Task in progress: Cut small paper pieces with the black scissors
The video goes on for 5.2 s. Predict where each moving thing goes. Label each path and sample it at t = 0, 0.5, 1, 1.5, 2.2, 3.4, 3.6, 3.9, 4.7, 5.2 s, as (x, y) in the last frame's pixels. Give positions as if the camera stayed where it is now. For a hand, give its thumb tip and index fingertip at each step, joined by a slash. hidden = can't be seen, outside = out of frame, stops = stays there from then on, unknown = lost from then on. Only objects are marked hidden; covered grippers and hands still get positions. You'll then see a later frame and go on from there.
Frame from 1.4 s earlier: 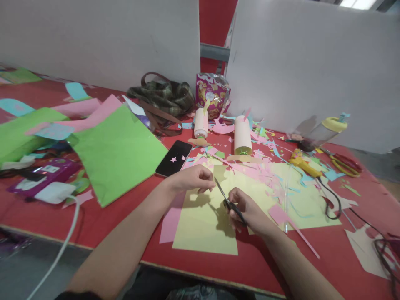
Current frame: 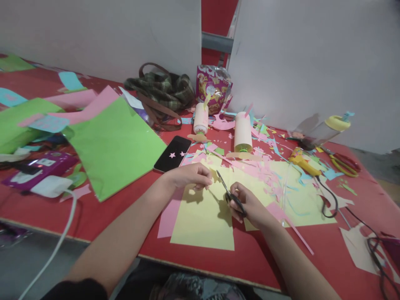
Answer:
black-handled scissors: (229, 193) (244, 182) (245, 182) (239, 185) (244, 184) (241, 185) (238, 183) (241, 182) (243, 179) (244, 179)
small yellow paper piece: (214, 179) (231, 193) (232, 195) (231, 195) (232, 193) (229, 193) (226, 172) (235, 162) (242, 167) (243, 167)
left hand: (213, 185)/(206, 188) (233, 192)/(227, 201) (233, 193)/(227, 204) (228, 198)/(227, 205) (231, 194)/(230, 202) (227, 192)/(225, 199) (225, 173)/(221, 180) (234, 162)/(231, 169) (239, 168)/(238, 174) (240, 168)/(239, 175)
right hand: (230, 201)/(235, 197) (236, 194)/(245, 186) (235, 194)/(245, 184) (230, 201)/(241, 185) (233, 195)/(245, 184) (232, 196)/(242, 185) (238, 190)/(241, 186) (241, 194)/(241, 185) (247, 190)/(244, 184) (245, 190)/(244, 185)

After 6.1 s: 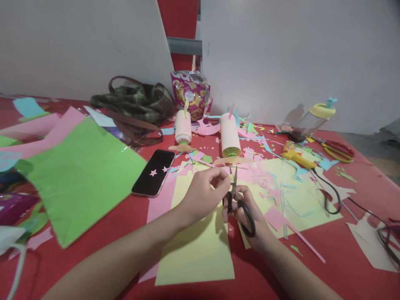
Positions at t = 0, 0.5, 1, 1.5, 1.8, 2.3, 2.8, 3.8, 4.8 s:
black-handled scissors: (234, 192) (235, 192) (234, 194) (232, 196) (229, 200) (226, 205) (240, 193) (242, 193) (232, 192)
small yellow paper piece: (232, 178) (232, 178) (231, 179) (228, 181) (224, 181) (218, 182) (223, 205) (227, 211) (228, 180)
left hand: (230, 179)/(229, 190) (230, 179)/(229, 190) (229, 179)/(228, 190) (226, 182)/(221, 191) (220, 183)/(215, 192) (214, 184)/(208, 193) (217, 203)/(215, 213) (225, 210)/(218, 218) (227, 180)/(224, 191)
right hand: (241, 210)/(236, 198) (242, 209)/(236, 198) (239, 212)/(235, 200) (237, 216)/(234, 202) (234, 218)/(233, 204) (228, 222)/(234, 209) (229, 212)/(242, 197) (227, 212)/(242, 196) (239, 213)/(234, 196)

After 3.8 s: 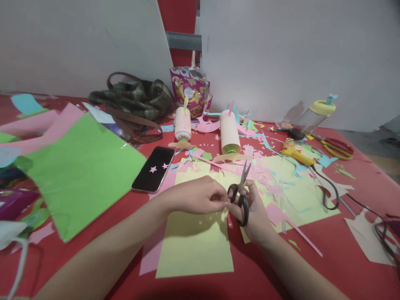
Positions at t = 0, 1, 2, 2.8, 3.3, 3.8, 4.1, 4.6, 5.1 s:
black-handled scissors: (241, 188) (231, 188) (232, 187) (230, 189) (228, 193) (225, 198) (234, 189) (240, 187) (243, 186)
small yellow paper piece: (226, 206) (227, 175) (230, 177) (228, 177) (224, 178) (217, 181) (219, 195) (226, 207) (228, 199)
left hand: (224, 205)/(217, 213) (226, 175)/(223, 187) (227, 176)/(225, 189) (226, 176)/(219, 188) (219, 179)/(214, 190) (214, 180)/(211, 191) (215, 191)/(214, 201) (220, 205)/(213, 212) (222, 199)/(218, 208)
right hand: (226, 207)/(241, 191) (238, 208)/(233, 191) (239, 205)/(233, 191) (234, 205)/(234, 193) (232, 208)/(231, 196) (225, 210)/(229, 199) (230, 204)/(239, 192) (226, 206)/(240, 190) (230, 201)/(244, 189)

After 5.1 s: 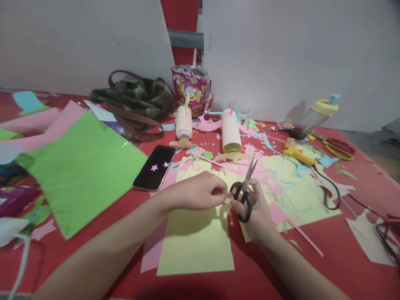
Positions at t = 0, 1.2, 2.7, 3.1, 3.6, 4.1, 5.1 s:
black-handled scissors: (245, 185) (233, 186) (233, 187) (231, 189) (226, 195) (230, 192) (246, 185)
small yellow paper piece: (229, 197) (225, 169) (231, 175) (228, 177) (221, 178) (219, 186) (230, 198)
left hand: (223, 198)/(219, 207) (224, 171)/(222, 180) (230, 176)/(227, 187) (226, 176)/(221, 186) (217, 181)/(212, 189) (217, 184)/(212, 190) (225, 196)/(223, 204)
right hand: (231, 199)/(245, 188) (237, 203)/(236, 192) (241, 204)/(235, 194) (238, 207)/(234, 196) (231, 210)/(229, 199) (230, 203)/(236, 196) (233, 198)/(247, 188)

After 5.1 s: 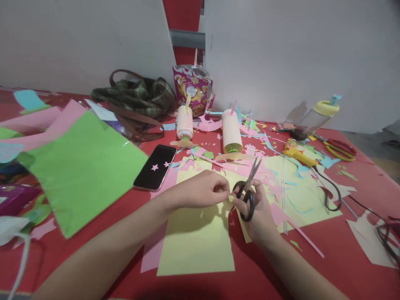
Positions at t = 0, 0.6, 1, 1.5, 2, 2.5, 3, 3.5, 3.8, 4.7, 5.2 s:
black-handled scissors: (247, 186) (250, 185) (235, 187) (234, 187) (234, 188) (232, 189) (229, 193) (237, 189) (242, 187) (251, 185) (254, 185)
small yellow paper piece: (231, 198) (235, 196) (227, 169) (230, 176) (231, 176) (229, 176) (223, 178) (224, 193) (228, 205) (234, 197) (237, 194)
left hand: (226, 196)/(224, 204) (233, 197)/(228, 206) (225, 172)/(225, 181) (228, 177)/(226, 187) (230, 177)/(228, 187) (226, 177)/(224, 187) (221, 180)/(215, 187) (221, 192)/(217, 199) (222, 206)/(218, 212) (227, 200)/(226, 207) (235, 196)/(230, 205)
right hand: (234, 198)/(248, 188) (236, 196)/(250, 188) (238, 205)/(237, 193) (239, 206)/(236, 194) (243, 206)/(237, 194) (240, 209)/(236, 197) (234, 210)/(233, 201) (234, 203)/(242, 193) (228, 206)/(243, 191) (235, 196)/(250, 188) (238, 195)/(254, 186)

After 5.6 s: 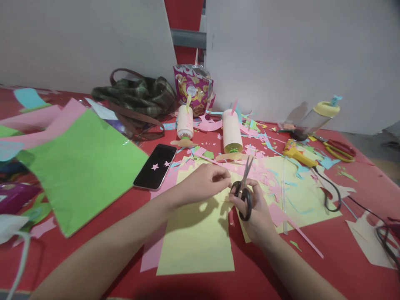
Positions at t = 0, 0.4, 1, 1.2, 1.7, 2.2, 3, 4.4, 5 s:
black-handled scissors: (243, 184) (233, 188) (233, 188) (233, 188) (234, 187) (233, 188) (231, 194) (243, 186) (240, 184)
small yellow paper piece: (232, 178) (229, 173) (231, 175) (231, 176) (231, 176) (230, 175) (224, 176) (229, 203) (229, 186)
left hand: (230, 182)/(227, 191) (227, 173)/(227, 183) (228, 176)/(224, 187) (228, 176)/(224, 187) (229, 176)/(225, 186) (227, 177)/(225, 186) (221, 178)/(215, 187) (226, 200)/(221, 208) (225, 186)/(224, 194)
right hand: (234, 198)/(245, 188) (236, 207)/(235, 192) (240, 206)/(236, 192) (240, 206)/(236, 193) (240, 202)/(236, 193) (238, 203)/(235, 194) (231, 206)/(235, 197) (231, 201)/(245, 190) (233, 196)/(243, 189)

